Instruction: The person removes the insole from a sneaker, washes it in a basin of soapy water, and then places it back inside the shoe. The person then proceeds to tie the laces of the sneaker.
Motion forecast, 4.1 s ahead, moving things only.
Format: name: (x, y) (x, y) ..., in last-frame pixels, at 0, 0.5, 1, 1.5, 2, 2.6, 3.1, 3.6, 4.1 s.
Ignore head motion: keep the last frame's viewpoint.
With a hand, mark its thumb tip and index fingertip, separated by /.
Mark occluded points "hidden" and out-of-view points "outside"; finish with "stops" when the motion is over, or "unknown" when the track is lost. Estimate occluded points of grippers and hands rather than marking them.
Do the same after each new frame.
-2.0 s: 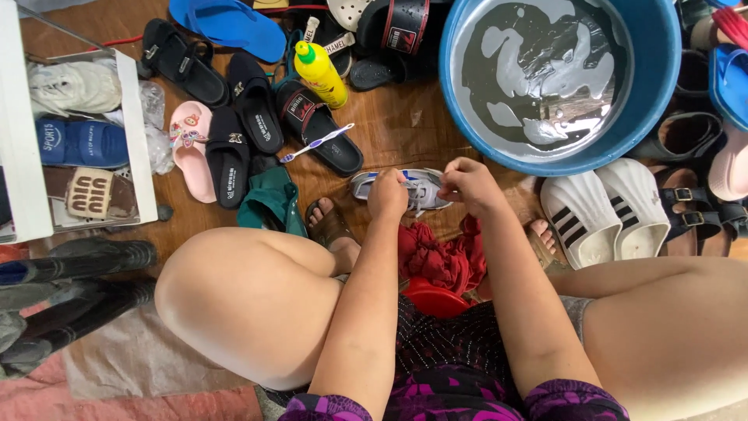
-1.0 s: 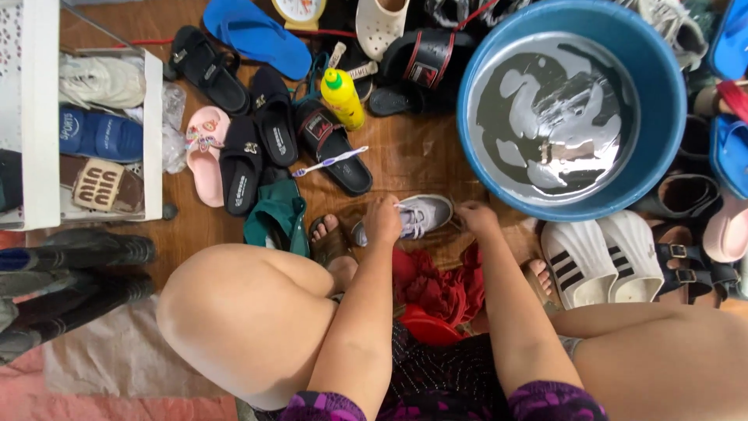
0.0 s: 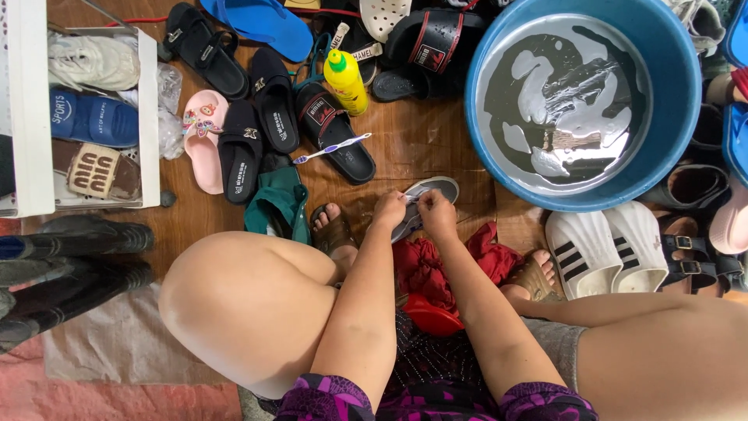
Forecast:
grey sneaker with blue stripes and white laces: (417, 207) (416, 206) (417, 206) (418, 206) (418, 208) (419, 197) (409, 190) stops
left hand: (404, 198)/(405, 199) (403, 198)/(405, 201) (406, 199)/(407, 201) (408, 197)/(407, 201) (376, 141)/(379, 143) (449, 150)/(449, 148) (399, 206)/(398, 212) (408, 203)/(410, 196) (408, 200)/(412, 196)
right hand: (419, 207)/(420, 204) (417, 206)/(416, 201) (419, 209)/(420, 203) (416, 207)/(418, 203) (448, 201)/(450, 196) (428, 187)/(429, 173) (448, 168)/(451, 165) (434, 202)/(432, 198) (428, 202)/(427, 197)

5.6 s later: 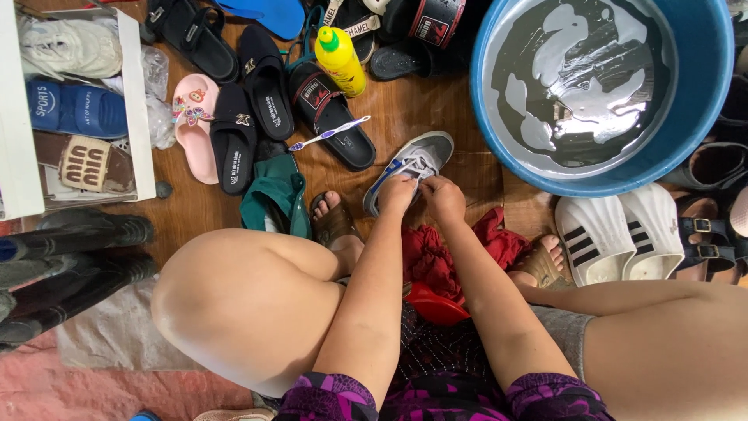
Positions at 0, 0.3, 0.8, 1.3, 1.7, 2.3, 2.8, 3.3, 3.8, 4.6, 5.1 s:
grey sneaker with blue stripes and white laces: (409, 172) (408, 173) (411, 174) (407, 179) (401, 181) (397, 172) stops
left hand: (415, 181)/(412, 183) (412, 184)/(411, 184) (389, 173)/(386, 176) (378, 152)/(386, 156) (389, 131)/(398, 134) (359, 168)/(337, 164) (378, 173)/(379, 169) (383, 165)/(385, 179) (389, 176)/(387, 178) (390, 178)/(388, 180) (391, 181)/(396, 182)
right hand: (421, 189)/(421, 188) (419, 189)/(421, 188) (428, 188)/(429, 189) (422, 202)/(428, 165) (420, 208)/(426, 170) (409, 195)/(402, 190) (399, 199)/(397, 189) (426, 172)/(426, 159) (438, 196)/(424, 191) (400, 164)/(403, 166) (396, 162)/(399, 168)

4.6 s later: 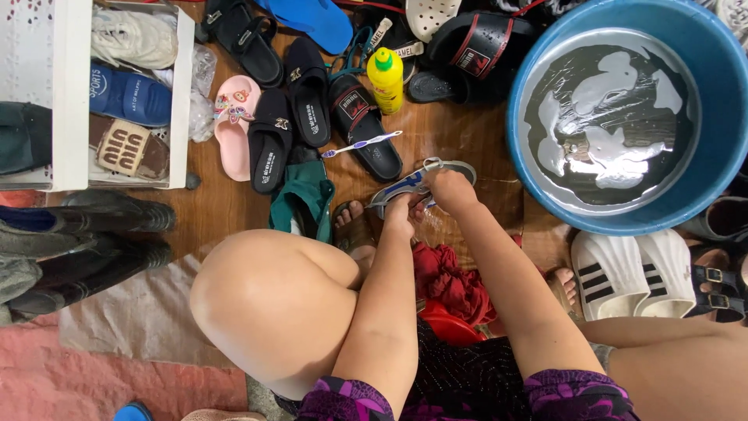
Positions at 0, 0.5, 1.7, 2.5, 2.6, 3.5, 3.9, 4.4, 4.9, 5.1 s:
grey sneaker with blue stripes and white laces: (421, 185) (420, 189) (423, 190) (436, 186) (434, 186) (446, 187) (442, 193) (443, 192) (438, 186) (434, 186)
left hand: (415, 194)/(413, 196) (416, 197)/(420, 199) (375, 181)/(376, 190) (425, 131)/(422, 126) (420, 131)/(417, 124) (393, 126)/(392, 124) (388, 127)/(388, 124) (382, 148)/(357, 139) (411, 196)/(416, 186) (413, 196)/(417, 194)
right hand: (429, 182)/(430, 184) (425, 180)/(428, 186) (457, 211)/(455, 205) (408, 213)/(403, 202) (409, 211)/(409, 210) (421, 208)/(417, 207) (462, 207)/(466, 210) (457, 198)/(452, 204) (446, 203)/(446, 185) (436, 201)/(438, 195)

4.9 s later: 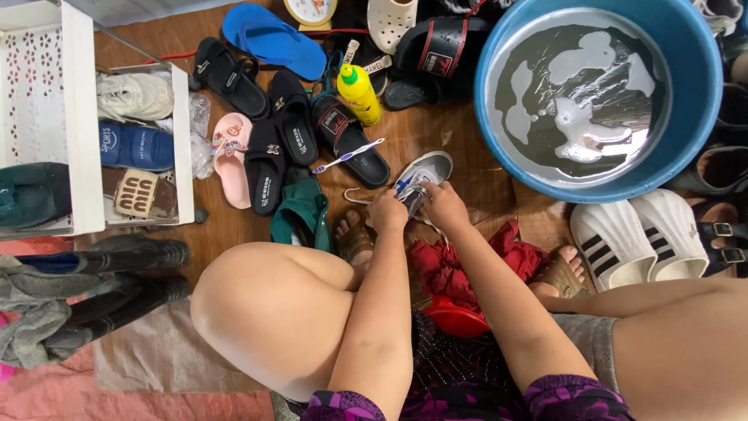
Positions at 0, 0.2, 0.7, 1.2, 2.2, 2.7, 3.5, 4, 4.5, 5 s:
left hand: (394, 201)/(398, 191) (396, 201)/(401, 199) (402, 204)/(404, 201) (406, 206)/(406, 207) (415, 215)/(408, 207) (408, 205)/(400, 198) (393, 203)/(388, 203) (402, 203)/(396, 202) (399, 196)/(399, 202) (409, 201)/(414, 208)
right hand: (426, 202)/(423, 184) (418, 202)/(419, 196) (422, 210)/(421, 200) (422, 211)/(419, 202) (428, 209)/(432, 211) (438, 207)/(435, 194) (437, 219)/(432, 195) (434, 213)/(438, 206) (404, 232)/(406, 232) (439, 178)/(439, 187)

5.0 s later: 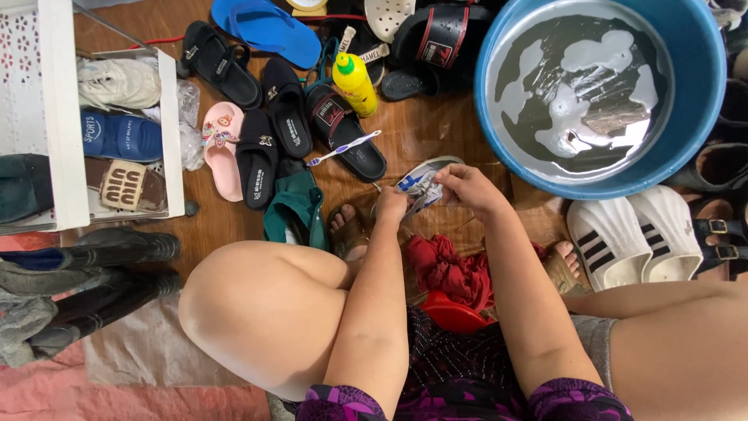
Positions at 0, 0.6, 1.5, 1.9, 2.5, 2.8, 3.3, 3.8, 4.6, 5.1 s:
left hand: (405, 196)/(410, 202) (401, 192)/(400, 196) (410, 170)/(408, 178) (410, 201)/(410, 193) (404, 183)/(404, 190) (397, 176)/(396, 184) (421, 209)/(411, 205) (411, 197)/(409, 194) (414, 197)/(408, 189) (418, 196)/(412, 191)
right hand: (437, 174)/(437, 183) (445, 173)/(444, 180) (432, 208)/(423, 194) (430, 210)/(429, 203) (430, 207)/(433, 199) stops

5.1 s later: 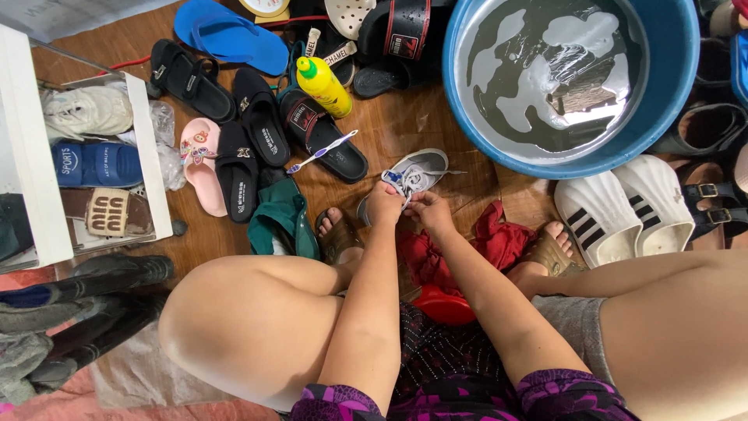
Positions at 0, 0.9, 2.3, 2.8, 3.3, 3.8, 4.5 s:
grey sneaker with blue stripes and white laces: (404, 185) (401, 184) (405, 200) (410, 200) (418, 203) (422, 212) (423, 212)
left hand: (400, 200)/(394, 195) (387, 187)/(394, 197) (400, 195)/(398, 203) (400, 200)/(405, 203) (415, 216)/(416, 201) (391, 193)/(387, 190) (412, 203)/(408, 205)
right hand: (411, 205)/(411, 198) (425, 199)/(430, 212) (400, 178)/(396, 170) (404, 172)/(397, 163) (404, 156)/(399, 155) (430, 138)/(422, 131) (427, 139)/(419, 133)

